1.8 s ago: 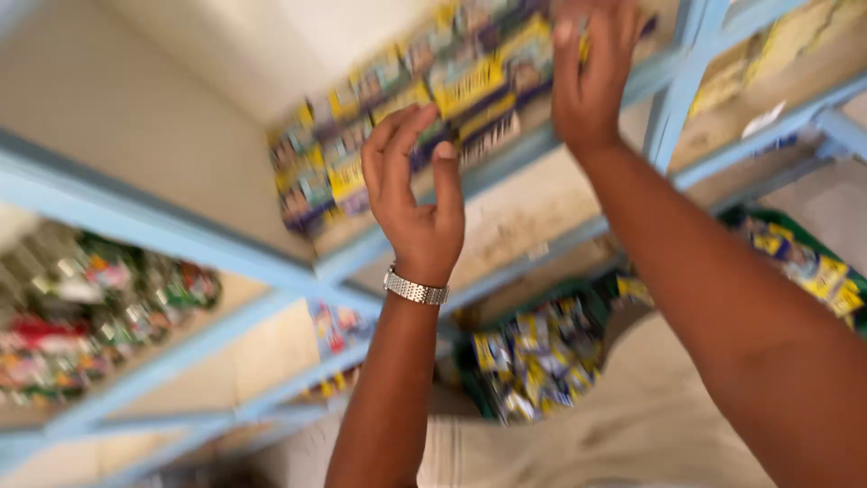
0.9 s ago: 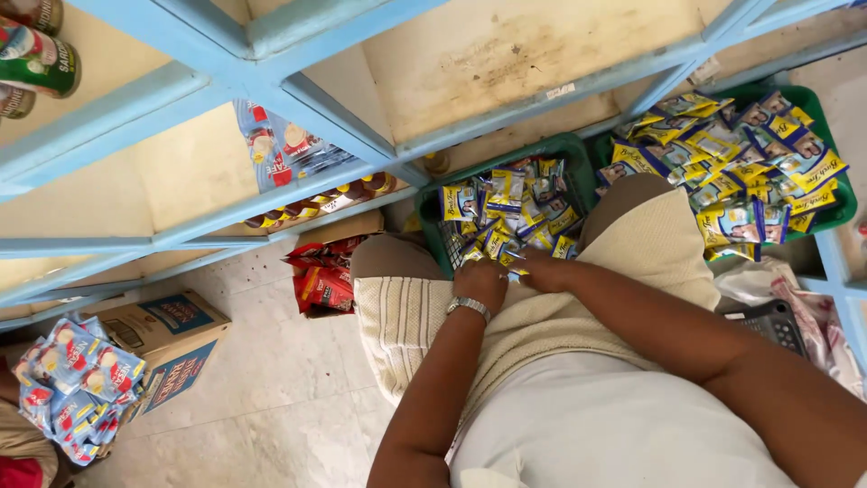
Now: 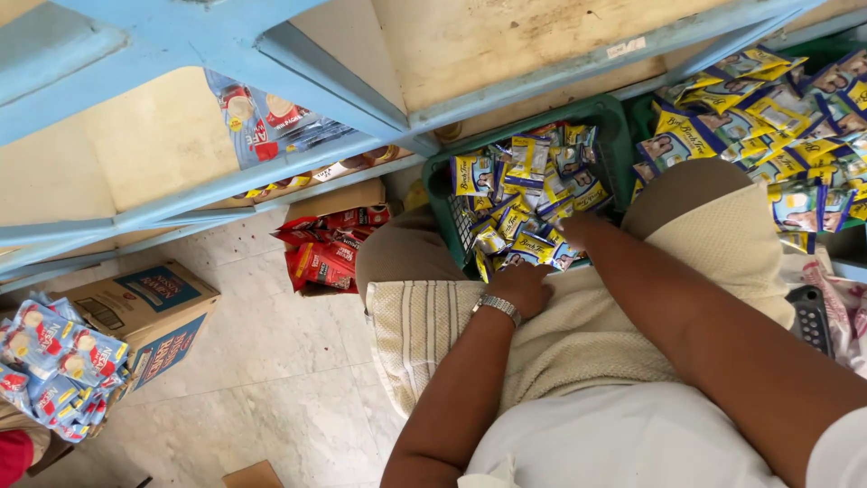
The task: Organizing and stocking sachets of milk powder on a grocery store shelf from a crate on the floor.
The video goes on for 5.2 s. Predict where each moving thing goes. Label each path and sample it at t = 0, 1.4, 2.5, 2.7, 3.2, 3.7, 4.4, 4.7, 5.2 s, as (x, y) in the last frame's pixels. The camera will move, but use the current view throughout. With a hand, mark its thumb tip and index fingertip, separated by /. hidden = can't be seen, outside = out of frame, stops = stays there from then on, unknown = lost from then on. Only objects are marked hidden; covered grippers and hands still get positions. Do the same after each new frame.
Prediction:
yellow and blue Birch Tree milk sachet: hidden hidden (574, 221) (567, 229) (562, 229) (573, 235) (577, 254) stops
left hand: (551, 291)/(553, 269) (542, 266)/(540, 233) (552, 253)/(531, 210) (555, 247)/(541, 212) (551, 238)/(537, 232) (565, 242)/(557, 224) (556, 233)/(558, 229) (551, 227)/(556, 229) (573, 246)/(567, 232)
right hand: (566, 231)/(566, 226) (581, 228)/(577, 222) (598, 220)/(591, 188) (586, 256)/(575, 208) (570, 242)/(564, 219) (584, 236)/(575, 223) (588, 238)/(581, 230) (585, 236)/(581, 236) (591, 236)/(583, 225)

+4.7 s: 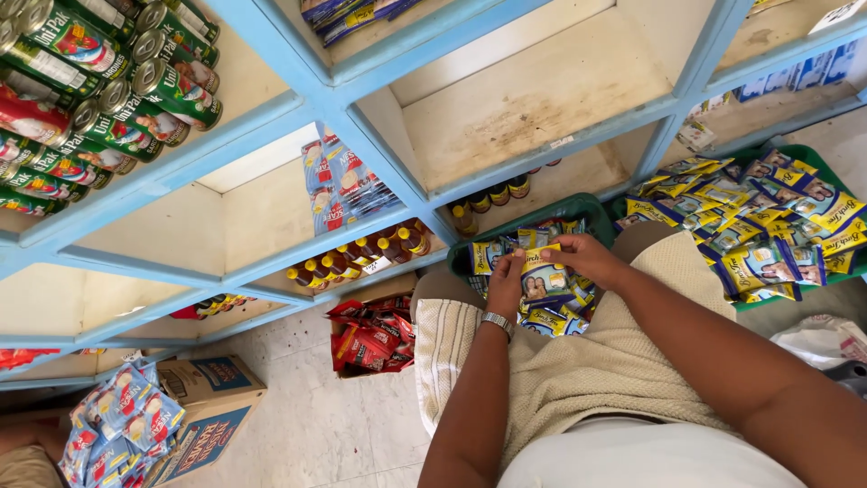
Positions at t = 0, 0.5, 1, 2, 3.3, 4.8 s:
yellow and blue Birch Tree milk sachet: (543, 275) (543, 277) (542, 277) (536, 266) outside outside
left hand: (520, 253)/(526, 257) (537, 265)/(534, 258) (529, 259)/(531, 263) (524, 273)/(528, 273) outside outside
right hand: (543, 254)/(543, 259) (548, 254)/(544, 251) (547, 258)/(543, 255) (544, 266)/(546, 233) outside outside

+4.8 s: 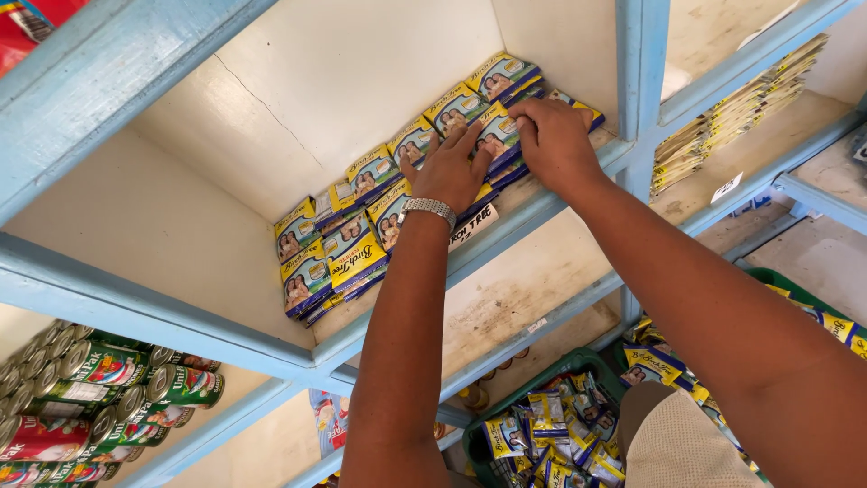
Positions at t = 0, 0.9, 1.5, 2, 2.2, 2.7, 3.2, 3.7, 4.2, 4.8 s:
left hand: (490, 146)/(478, 123) (497, 138)/(488, 114) (427, 332)/(416, 317) outside/(397, 484) outside/(409, 474) (492, 440)/(484, 422) (482, 431)/(473, 418) stops
right hand: (521, 120)/(514, 114) (515, 121)/(511, 114) (528, 112)/(525, 100) unknown

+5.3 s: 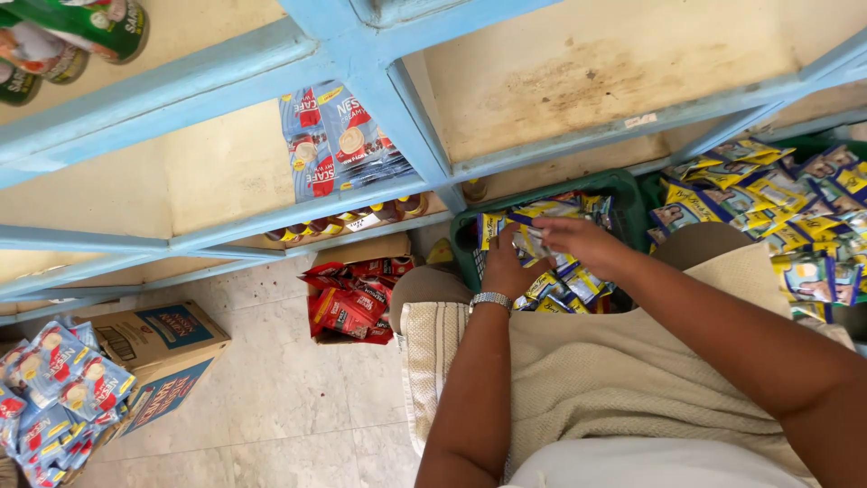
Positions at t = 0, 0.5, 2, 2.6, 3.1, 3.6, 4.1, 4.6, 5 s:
yellow and blue Birch Tree milk sachet: (528, 237) (560, 277) (569, 273) (567, 275) (566, 276) (574, 285) (562, 277) (556, 268) (554, 268)
left hand: (545, 259)/(517, 226) (552, 289)/(559, 261) (550, 257)/(542, 260) (551, 256)/(544, 259) (552, 258)/(544, 255) (558, 262)/(558, 259) (555, 266)/(540, 261) (560, 270)/(548, 261) (557, 262)/(544, 255)
right hand: (548, 235)/(537, 226) (598, 254)/(587, 221) (589, 250)/(576, 245) (591, 260)/(582, 252) (594, 259)/(574, 247) (586, 261)/(576, 260) (575, 269)/(575, 252) (575, 271)/(568, 273) (571, 283)/(568, 272)

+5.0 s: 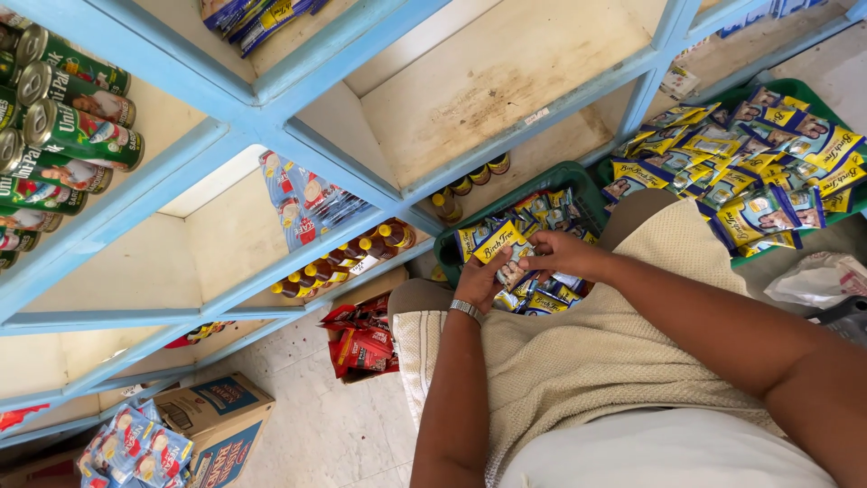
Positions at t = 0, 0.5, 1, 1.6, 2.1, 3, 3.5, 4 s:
yellow and blue Birch Tree milk sachet: (508, 255) (508, 253) (516, 254) (522, 248) (516, 239) (528, 251) (534, 246) (535, 247)
left hand: (507, 248)/(500, 246) (506, 250)/(505, 246) (520, 255)/(511, 242) (524, 259)/(509, 238) (526, 260)/(494, 226) (534, 279)/(498, 228) (514, 249)/(501, 237) (512, 253)/(504, 243)
right hand: (522, 263)/(522, 255) (523, 262)/(524, 255) (524, 258)/(524, 250) (534, 224)/(536, 239) (535, 220)/(536, 231) (545, 227)/(549, 237) (549, 220)/(551, 221) (552, 219)/(549, 217)

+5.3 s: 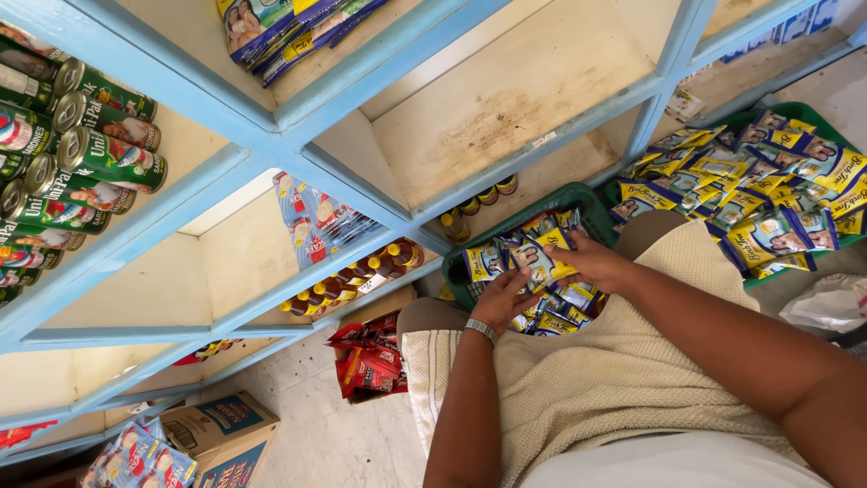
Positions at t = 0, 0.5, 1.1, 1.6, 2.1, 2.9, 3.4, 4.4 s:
left hand: (523, 269)/(525, 270) (531, 278)/(520, 268) (520, 267)/(515, 255) (521, 267)/(517, 255) (521, 264)/(518, 255) (508, 268)/(505, 259) stops
right hand: (548, 246)/(550, 243) (544, 259)/(539, 246) (546, 256)/(538, 244) (554, 236)/(546, 234) (554, 229)/(551, 230) (556, 242)/(548, 231) stops

